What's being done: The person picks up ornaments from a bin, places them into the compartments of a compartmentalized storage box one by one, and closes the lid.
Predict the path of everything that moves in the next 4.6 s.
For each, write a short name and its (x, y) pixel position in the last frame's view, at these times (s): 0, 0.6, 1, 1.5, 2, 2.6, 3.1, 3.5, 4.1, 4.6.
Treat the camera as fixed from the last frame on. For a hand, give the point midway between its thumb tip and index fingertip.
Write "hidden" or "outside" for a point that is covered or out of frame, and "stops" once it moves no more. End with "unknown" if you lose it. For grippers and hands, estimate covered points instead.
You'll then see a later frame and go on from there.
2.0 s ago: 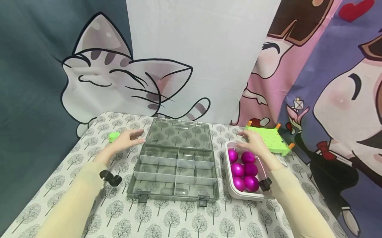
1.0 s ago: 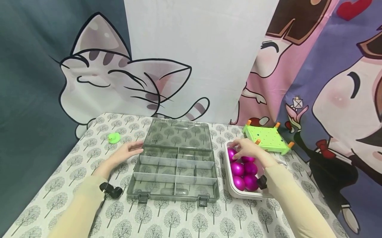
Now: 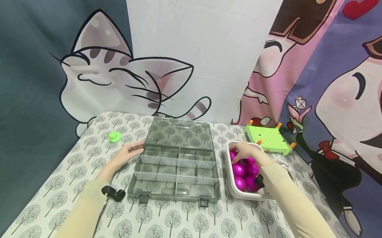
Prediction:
magenta ball ornament: (233, 156) (233, 156) (234, 154) (238, 148) (228, 134) (202, 123) (177, 130) (167, 139) (163, 147) (163, 149)
right hand: (230, 158) (229, 158) (231, 155) (236, 147) (225, 134) (199, 123) (174, 130) (164, 139) (159, 148) (158, 150)

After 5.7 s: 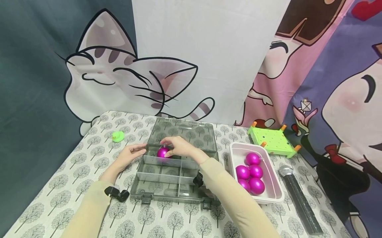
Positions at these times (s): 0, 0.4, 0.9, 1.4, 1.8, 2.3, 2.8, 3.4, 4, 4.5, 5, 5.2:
right hand: (161, 150) (161, 150) (171, 139) (205, 129) (230, 133) (248, 143) (250, 152) (251, 157) (250, 159) (248, 162) (247, 164) (247, 165)

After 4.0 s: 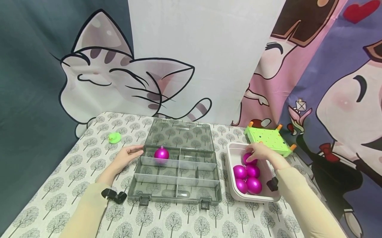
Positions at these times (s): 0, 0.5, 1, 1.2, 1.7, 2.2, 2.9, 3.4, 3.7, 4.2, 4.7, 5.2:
magenta ball ornament: (249, 159) (250, 160) (249, 161) (249, 160) (250, 160) (250, 157) (251, 150) (239, 140) (230, 136) (214, 134) (203, 139) (198, 148)
right hand: (247, 158) (245, 161) (244, 164) (244, 164) (244, 162) (246, 160) (247, 150) (237, 140) (227, 135) (211, 134) (199, 139) (193, 147)

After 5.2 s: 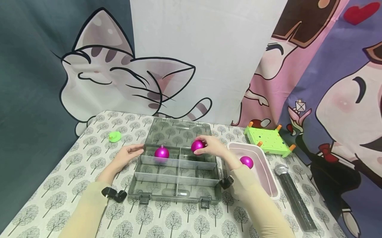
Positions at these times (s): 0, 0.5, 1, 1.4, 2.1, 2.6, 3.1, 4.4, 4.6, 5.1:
magenta ball ornament: (198, 147) (196, 151) (195, 152) (195, 153) (194, 156) stops
right hand: (194, 147) (192, 150) (191, 152) (191, 154) (191, 153) (211, 130) (236, 136) (246, 160) (246, 161) (245, 162)

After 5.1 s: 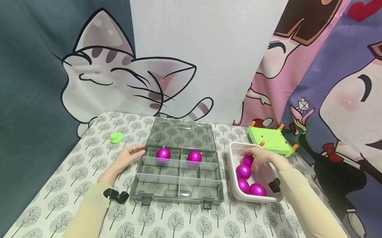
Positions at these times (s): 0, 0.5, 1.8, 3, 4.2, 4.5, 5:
magenta ball ornament: (248, 162) (248, 162) (250, 159) (234, 137) (177, 131) (166, 141) (157, 152)
right hand: (247, 163) (248, 165) (248, 164) (230, 137) (172, 131) (160, 141) (150, 152)

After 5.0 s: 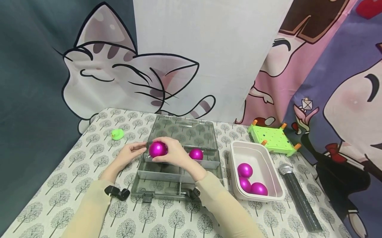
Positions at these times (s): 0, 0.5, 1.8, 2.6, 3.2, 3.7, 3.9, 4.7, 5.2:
magenta ball ornament: (158, 150) (155, 156) (152, 163) (150, 166) stops
right hand: (151, 150) (148, 157) (146, 165) (146, 164) (162, 146) (201, 136) (215, 136) (234, 157) (235, 160)

